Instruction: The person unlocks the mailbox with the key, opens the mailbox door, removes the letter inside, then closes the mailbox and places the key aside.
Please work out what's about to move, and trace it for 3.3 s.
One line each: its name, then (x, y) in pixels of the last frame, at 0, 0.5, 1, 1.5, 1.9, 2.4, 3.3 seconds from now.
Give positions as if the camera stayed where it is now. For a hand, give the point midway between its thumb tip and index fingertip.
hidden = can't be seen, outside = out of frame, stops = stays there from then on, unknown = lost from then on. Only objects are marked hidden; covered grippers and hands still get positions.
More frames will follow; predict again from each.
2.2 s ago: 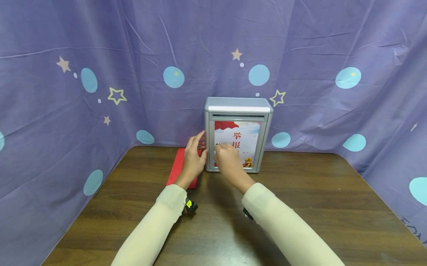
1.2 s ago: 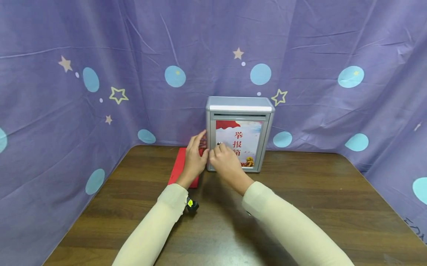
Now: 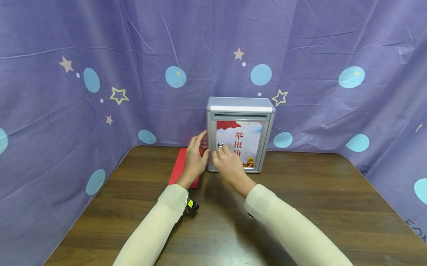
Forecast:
small key with black head: (220, 146) (220, 147) (219, 147) (220, 153) (222, 157) (224, 161) (222, 175)
right hand: (213, 154) (213, 156) (215, 153) (216, 154) (219, 155) (222, 159) (220, 173)

